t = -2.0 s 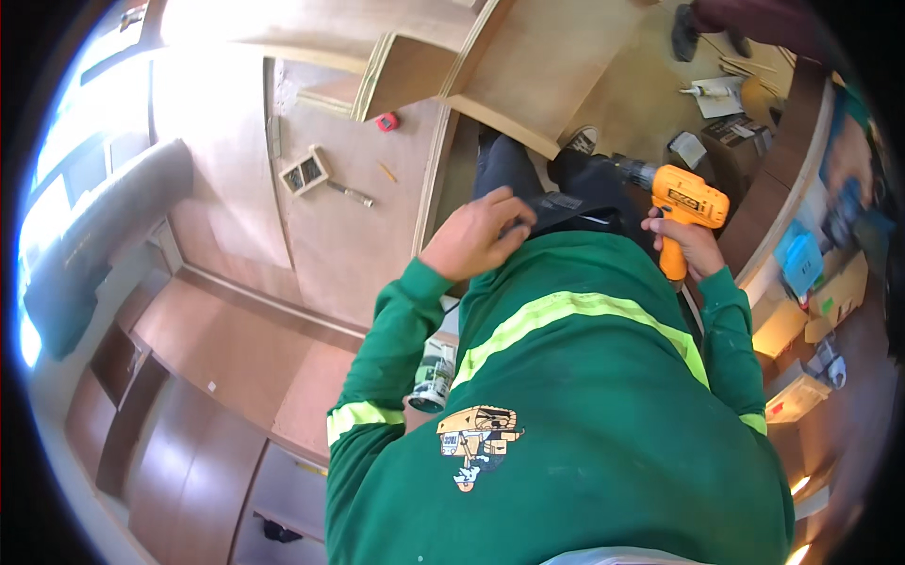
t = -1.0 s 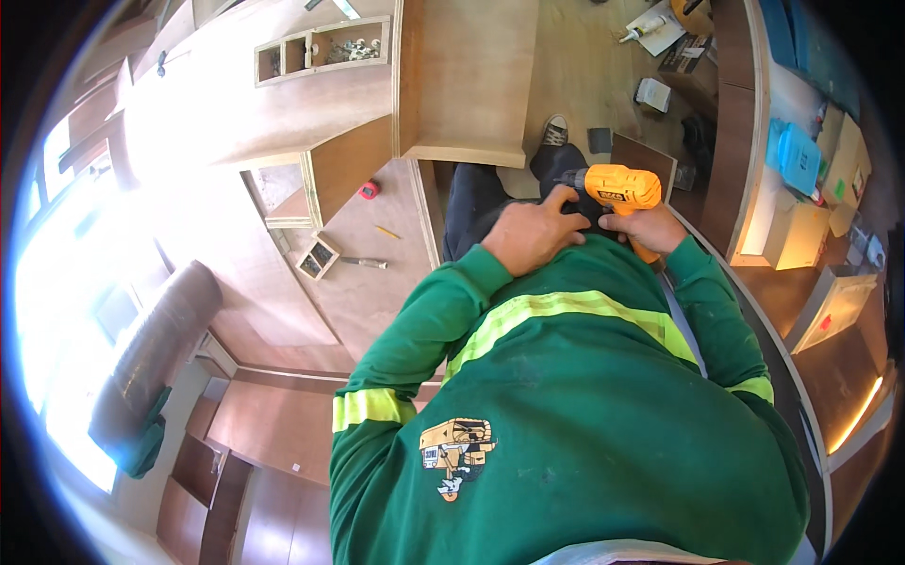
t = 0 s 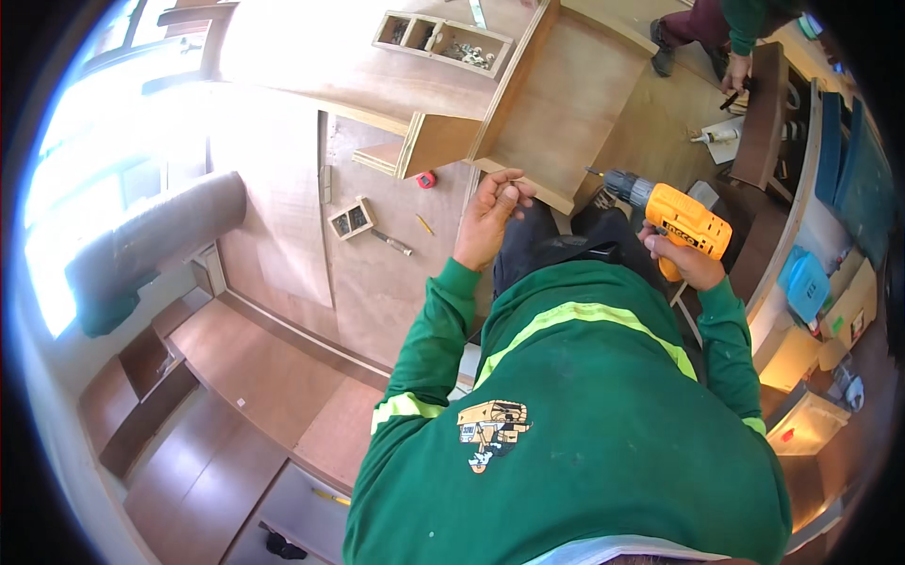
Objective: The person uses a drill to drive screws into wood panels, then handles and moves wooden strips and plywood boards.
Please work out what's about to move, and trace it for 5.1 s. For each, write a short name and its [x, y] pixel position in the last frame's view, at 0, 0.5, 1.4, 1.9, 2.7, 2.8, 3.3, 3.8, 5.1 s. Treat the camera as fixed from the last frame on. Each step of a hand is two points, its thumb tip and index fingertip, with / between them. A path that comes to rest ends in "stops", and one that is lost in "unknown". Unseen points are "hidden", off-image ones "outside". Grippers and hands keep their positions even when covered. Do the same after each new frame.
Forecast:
orange cordless drill: [682, 222] [680, 249] [658, 290] [658, 269] [617, 292] [640, 273] [596, 203] [564, 208] [555, 205]
black screw: [515, 179] [518, 157] [510, 108] [519, 111] [537, 130] [555, 133] [531, 153] [500, 164] [484, 163]
left hand: [516, 187]/[525, 178] [515, 171]/[521, 149] [506, 121]/[532, 115] [496, 109]/[522, 102] [535, 137]/[557, 141] [554, 137]/[572, 143] [529, 145]/[535, 145] [500, 162]/[506, 164] [480, 156]/[484, 156]
right hand: [652, 239]/[648, 223] [638, 269]/[635, 245] [598, 284]/[607, 256] [599, 269]/[607, 237] [584, 281]/[599, 262] [600, 273]/[612, 260] [562, 208]/[565, 209] [537, 213]/[536, 215] [527, 212]/[524, 213]

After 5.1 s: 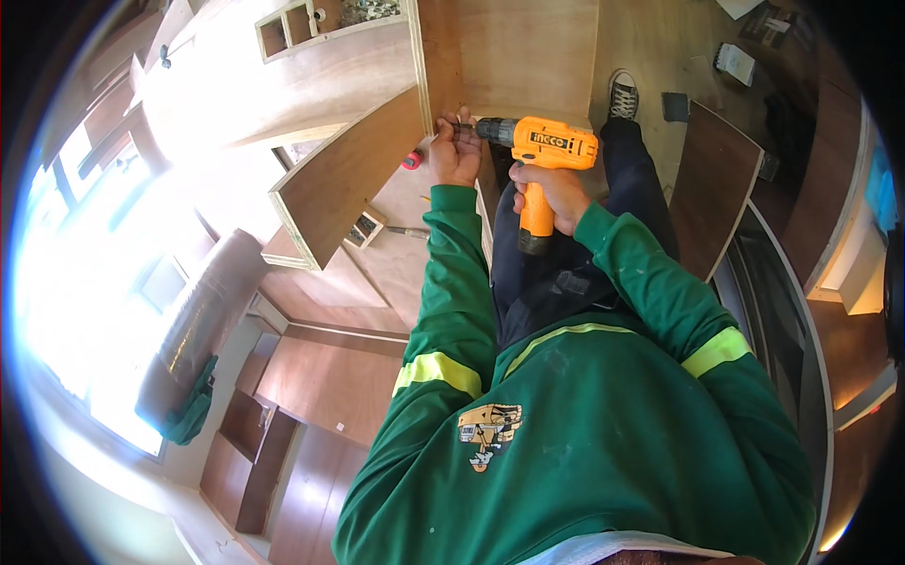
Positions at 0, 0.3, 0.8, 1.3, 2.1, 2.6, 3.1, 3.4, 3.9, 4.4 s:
orange cordless drill: [549, 147] [549, 147] [546, 149] [543, 145] [719, 177] [704, 228] [706, 208] [711, 206] [692, 218] [698, 207]
left hand: [439, 118]/[443, 117] [443, 120]/[443, 119] [441, 121]/[443, 120] [439, 120]/[442, 118] [331, 212]/[325, 200] [227, 527]/[203, 531] outside outside outside outside
right hand: [514, 173]/[514, 173] [515, 172]/[516, 173] [514, 174]/[515, 175] [510, 173]/[511, 172] [684, 191]/[684, 186] [673, 234]/[678, 226] [675, 212]/[678, 207] [678, 213]/[681, 211] [659, 231]/[667, 214] [665, 220]/[674, 203]

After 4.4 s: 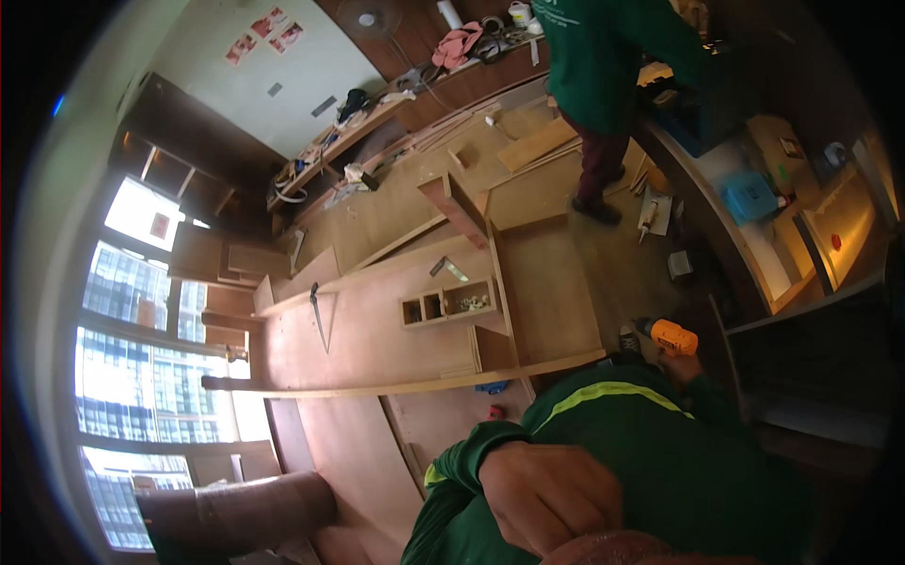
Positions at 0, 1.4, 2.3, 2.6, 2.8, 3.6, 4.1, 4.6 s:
orange cordless drill: [672, 338] [604, 319] [595, 351] [594, 350] [594, 347] [603, 350] [601, 346] [598, 342]
left hand: [554, 559]/[559, 544] [483, 352]/[456, 349] [481, 346]/[491, 364] [479, 349]/[490, 367] [479, 350]/[488, 366] [476, 369]/[466, 362] [481, 372]/[470, 369] [500, 370]/[497, 375]
right hand: [660, 358]/[661, 348] [594, 343]/[594, 342] [587, 370]/[582, 368] [586, 369]/[581, 366] [586, 363]/[583, 365] [593, 366]/[590, 367] [595, 363]/[588, 358] [593, 355]/[585, 350]

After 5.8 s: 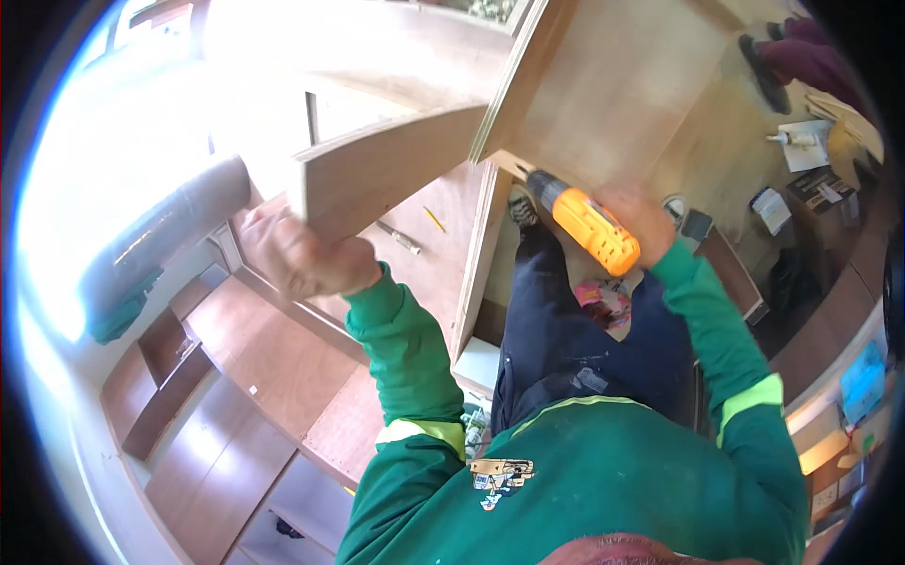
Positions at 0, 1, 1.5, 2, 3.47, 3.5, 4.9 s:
orange cordless drill: [587, 226] [717, 399] [681, 428] [707, 408] [797, 364] [789, 385] [733, 418]
black screw: hidden hidden hidden hidden [490, 244] [490, 244] [595, 188]
left hand: [290, 228]/[300, 207] outside outside outside [468, 267]/[509, 262] [485, 258]/[529, 257] [595, 210]/[640, 200]
right hand: [597, 229]/[596, 208] [689, 405]/[702, 396] [650, 429]/[665, 419] [672, 406]/[684, 395] [744, 357]/[760, 335] [732, 371]/[749, 355] [686, 401]/[706, 385]

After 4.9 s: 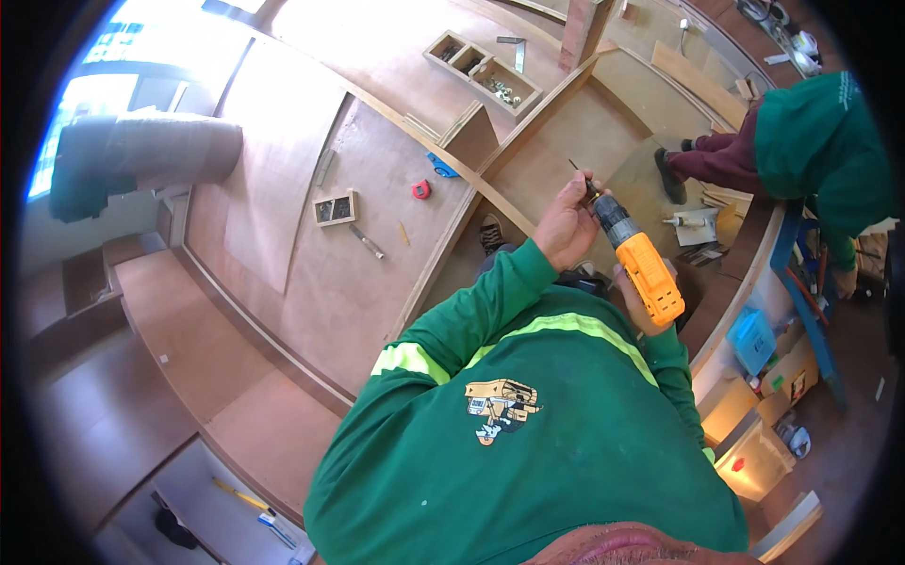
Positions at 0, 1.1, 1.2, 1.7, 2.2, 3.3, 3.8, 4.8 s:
orange cordless drill: [645, 273] [556, 221] [549, 213] [543, 213] [550, 215] [538, 218] [554, 219] [550, 211]
black screw: [575, 167] [508, 169] [501, 164] [497, 168] stops
left hand: [575, 174]/[590, 174] [507, 174]/[519, 179] [499, 167]/[510, 172] [495, 169]/[504, 172] [487, 165]/[490, 166] [491, 166]/[493, 167] [499, 169]/[500, 169] [493, 164]/[496, 166]
right hand: [617, 265]/[625, 259] [531, 225]/[529, 226] [524, 218]/[522, 219] [521, 218]/[519, 218] [529, 220]/[526, 221] [525, 224]/[524, 223] [532, 221]/[529, 222] [527, 216]/[525, 216]

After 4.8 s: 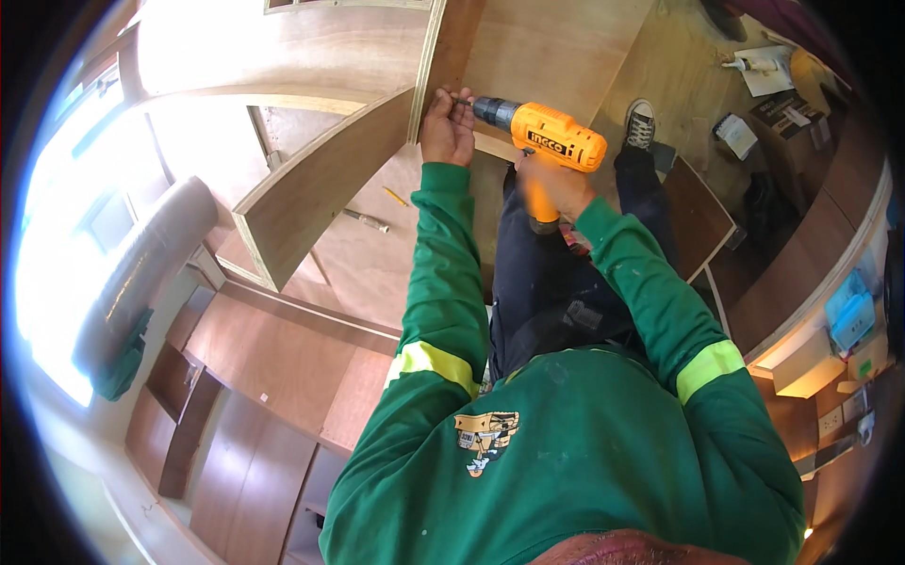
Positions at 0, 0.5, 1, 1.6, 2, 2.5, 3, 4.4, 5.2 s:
orange cordless drill: [552, 138] [552, 164] [553, 153] [552, 148] [552, 148] [550, 148] [544, 147] [561, 170] [558, 152]
left hand: [439, 90]/[446, 88] [439, 95]/[450, 93] [437, 93]/[441, 93] [438, 92]/[445, 92] [434, 91]/[445, 90] [436, 89]/[449, 89] [446, 126]/[462, 121] [312, 267]/[276, 199] [294, 293]/[246, 201]
right hand: [517, 163]/[516, 160] [516, 185]/[515, 181] [517, 175]/[515, 170] [519, 170]/[516, 164] [516, 167]/[516, 163] [515, 169]/[512, 165] [510, 167]/[508, 163] [530, 188]/[528, 187] [537, 171]/[528, 149]

